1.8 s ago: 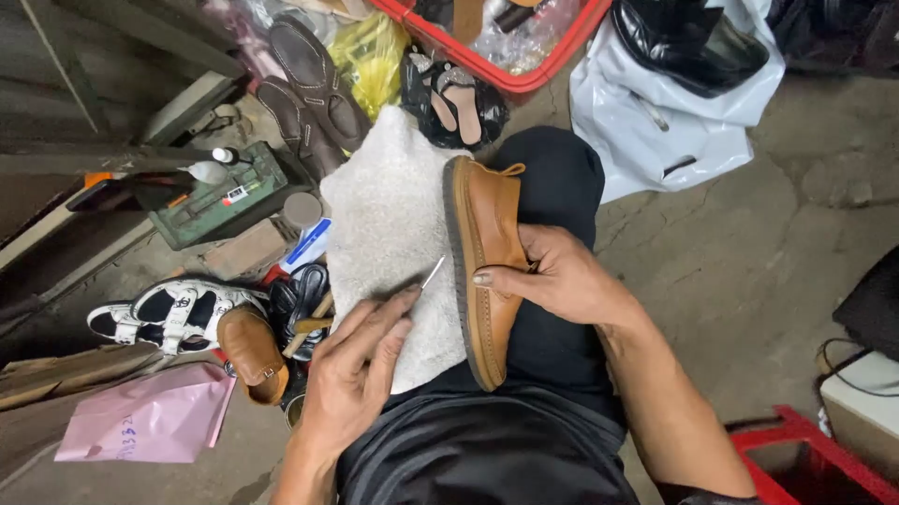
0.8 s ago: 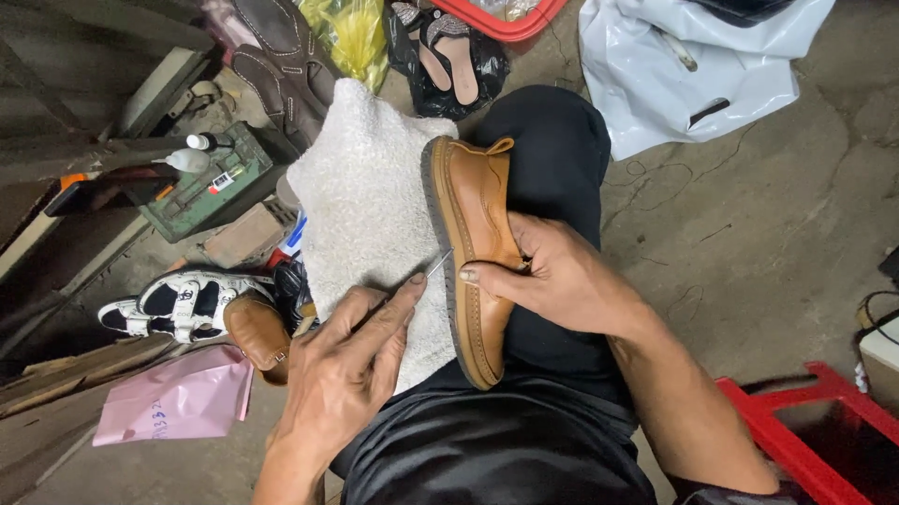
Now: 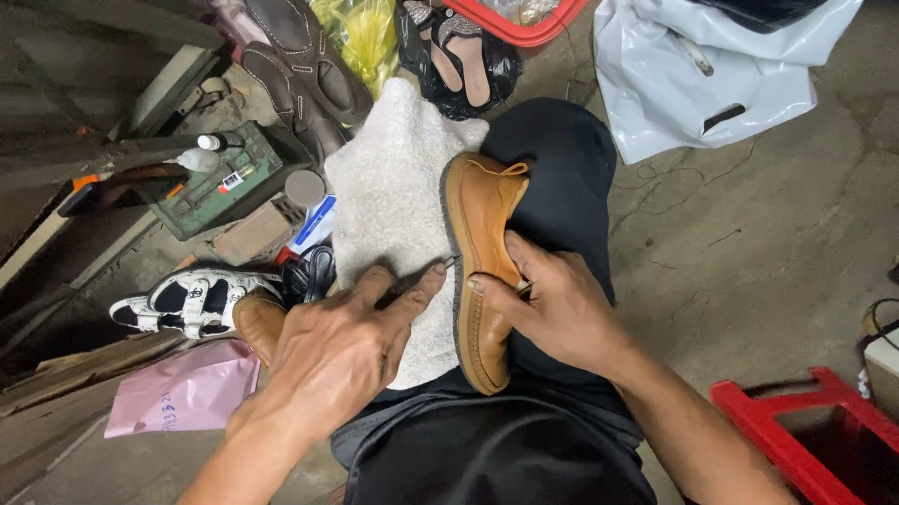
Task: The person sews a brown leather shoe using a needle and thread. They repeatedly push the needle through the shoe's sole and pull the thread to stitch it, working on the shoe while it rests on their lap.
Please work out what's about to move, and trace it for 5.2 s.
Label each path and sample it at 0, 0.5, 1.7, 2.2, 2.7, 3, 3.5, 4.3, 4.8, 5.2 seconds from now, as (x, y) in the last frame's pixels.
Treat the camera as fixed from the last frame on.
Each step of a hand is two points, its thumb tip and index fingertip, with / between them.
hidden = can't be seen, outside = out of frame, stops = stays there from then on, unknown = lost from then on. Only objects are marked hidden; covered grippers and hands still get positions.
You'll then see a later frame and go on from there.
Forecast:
tan leather slip-on shoe: (482, 267) (480, 263) (477, 265) (480, 290) stops
wooden-handled stitching needle (awl): (447, 264) (450, 265) hidden (419, 265) (388, 279) (370, 287) (370, 287) (370, 287) (370, 287) hidden
dark sewing thread: hidden hidden hidden hidden hidden hidden (758, 233) (597, 187) (534, 170) hidden
left hand: (404, 323)/(440, 262) (389, 331)/(441, 266) (435, 286)/(465, 247) (414, 300)/(420, 244) (595, 216)/(777, 73) (264, 11)/(332, 21) (638, 265)/(646, 253) (588, 272)/(579, 254) (273, 53)/(297, 83) (419, 250)/(406, 254)
right hand: (478, 281)/(507, 280) (474, 284)/(517, 287) (474, 271)/(514, 282) (550, 65)/(575, 26) (683, 186)/(625, 197) outside/(897, 230) outside/(839, 240) (589, 291)/(608, 157) outside/(850, 378) (586, 274)/(562, 259)

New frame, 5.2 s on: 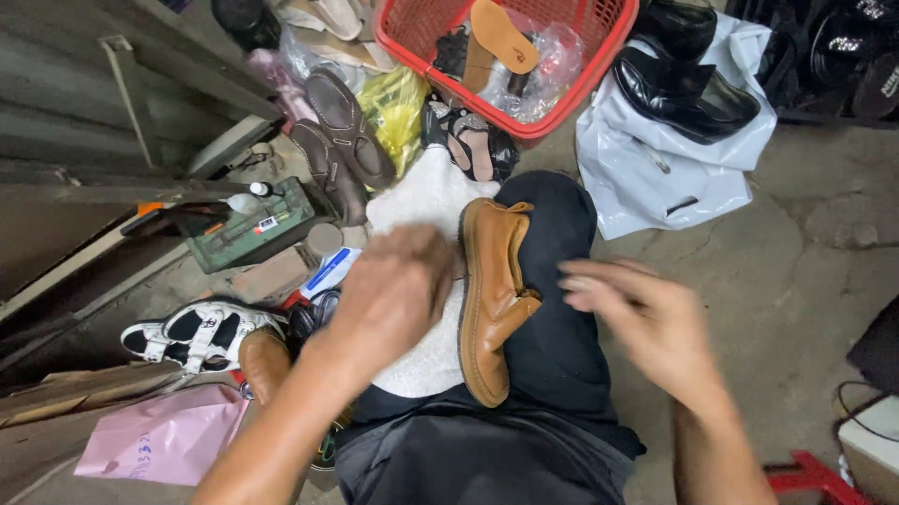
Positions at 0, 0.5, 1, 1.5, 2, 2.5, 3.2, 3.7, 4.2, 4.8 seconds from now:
tan leather slip-on shoe: (493, 299) (493, 296) (494, 298) (493, 302) (492, 303) (492, 304) (492, 304) (492, 304) (492, 304) (538, 245)
dark sewing thread: hidden hidden hidden hidden (414, 286) (481, 289) (409, 315) (686, 313) hidden hidden
left hand: (453, 263)/(440, 268) (454, 284)/(457, 291) (458, 288)/(451, 298) (467, 288)/(447, 279) (333, 341)/(306, 303) (426, 313)/(446, 305) (152, 431)/(158, 424) (458, 311)/(458, 277) (451, 308)/(457, 294) (402, 388)/(419, 378)
right hand: (581, 283)/(562, 277) (509, 279)/(492, 279) (528, 291)/(516, 246) (529, 277)/(471, 270) (529, 285)/(464, 257) (850, 218)/(865, 147) (621, 330)/(612, 308) (797, 325)/(813, 305) (888, 347)/outside (524, 236)/(545, 288)

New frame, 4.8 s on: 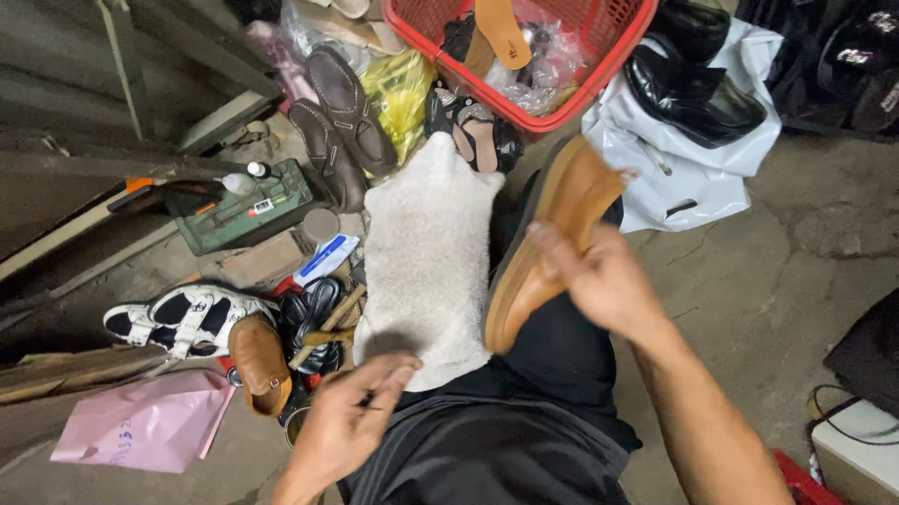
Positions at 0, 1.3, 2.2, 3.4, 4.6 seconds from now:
tan leather slip-on shoe: (551, 238) (532, 359) (636, 199) (697, 220) (577, 359)
dark sewing thread: hidden hidden (400, 279) (445, 250) hidden
left hand: (404, 379)/(420, 369) (460, 223)/(444, 233) (442, 210)/(538, 226) (526, 287)/(541, 283) (509, 248)/(516, 242)
right hand: (535, 229)/(553, 283) (520, 380)/(591, 373) (709, 178)/(677, 167) (730, 197)/(729, 196) (551, 399)/(594, 395)

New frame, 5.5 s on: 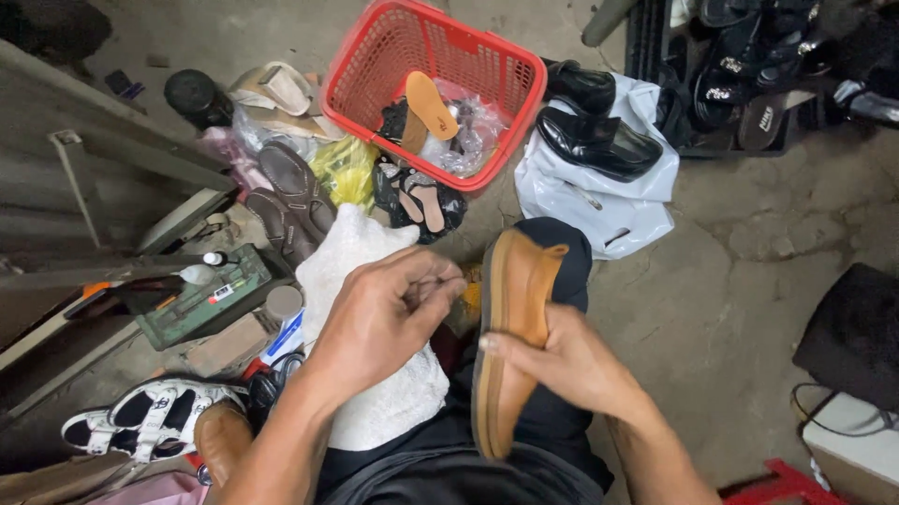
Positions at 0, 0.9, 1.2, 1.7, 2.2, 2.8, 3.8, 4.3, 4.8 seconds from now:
tan leather slip-on shoe: (514, 330) (560, 246) (607, 206) (654, 175) (562, 219) (507, 264) (444, 325) (445, 322) (441, 333)
dark sewing thread: hidden (355, 332) (356, 310) (356, 283) (357, 266) (359, 245) (371, 347) (375, 353) (370, 338)
left hand: (457, 287)/(457, 293) (460, 341)/(468, 347) (363, 352)/(369, 342) (174, 370)/(176, 367) (162, 403)/(159, 417) (220, 370)/(206, 344) (221, 452)/(231, 437) (208, 468)/(212, 455) (325, 375)/(330, 347)
right hand: (486, 343)/(524, 352) (558, 218)/(560, 210) (621, 175)/(636, 179) (683, 137)/(704, 142) (540, 192)/(556, 195) (513, 235)/(496, 242) (432, 321)/(461, 326) (433, 319)/(462, 321) (441, 318)/(463, 321)

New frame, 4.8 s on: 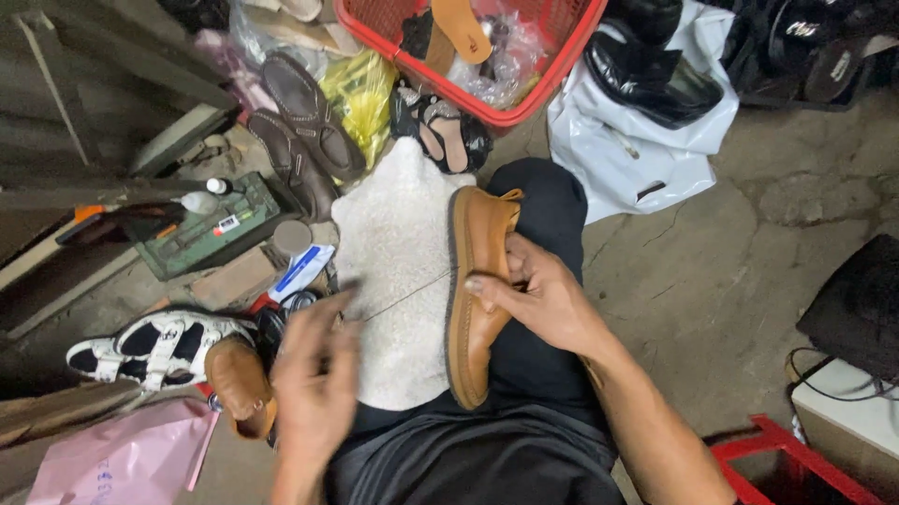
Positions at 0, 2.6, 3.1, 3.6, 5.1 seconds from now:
tan leather slip-on shoe: (479, 292) (340, 298) (467, 279) (492, 267) (486, 273)
wooden-handled stitching needle (awl): hidden hidden (458, 357) (345, 331) (458, 294)
dark sewing thread: (407, 296) hidden (374, 268) stops
left hand: (352, 330)/(356, 300) (342, 346)/(298, 295) (473, 341)/(439, 270) (362, 330)/(342, 280) (433, 344)/(451, 301)
right hand: (480, 275)/(504, 280) (840, 407)/(861, 368) (528, 284)/(512, 251) (493, 279)/(492, 282) (493, 295)/(482, 268)

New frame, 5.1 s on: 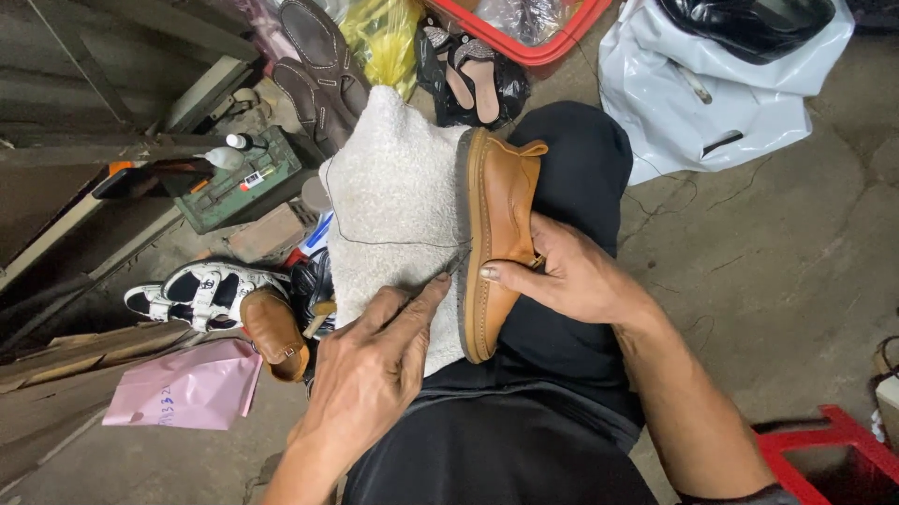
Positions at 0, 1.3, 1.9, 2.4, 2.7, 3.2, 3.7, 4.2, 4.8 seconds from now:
tan leather slip-on shoe: (494, 243) (483, 240) (467, 248) (461, 247) (461, 245) (475, 245) stops
wooden-handled stitching needle (awl): (449, 269) hidden hidden (416, 254) (420, 252) hidden hidden hidden (296, 270)
dark sewing thread: (368, 241) (368, 241) (368, 241) (371, 226) (370, 226) (331, 203) (360, 207) (368, 206) (398, 249)
left hand: (420, 322)/(440, 277) (440, 295)/(443, 288) (408, 282)/(428, 268) (375, 279)/(408, 249) (381, 280)/(410, 245) (408, 257)/(432, 253) (419, 241)/(433, 277) (439, 243)/(428, 252) (357, 280)/(289, 286)
right hand: (494, 270)/(486, 238) (474, 253)/(486, 256) (474, 249)/(473, 232) (561, 207)/(564, 183) (504, 233)/(517, 247) (559, 235)/(540, 231) (494, 238)/(496, 253) (515, 233)/(505, 218) (501, 230)/(496, 219)

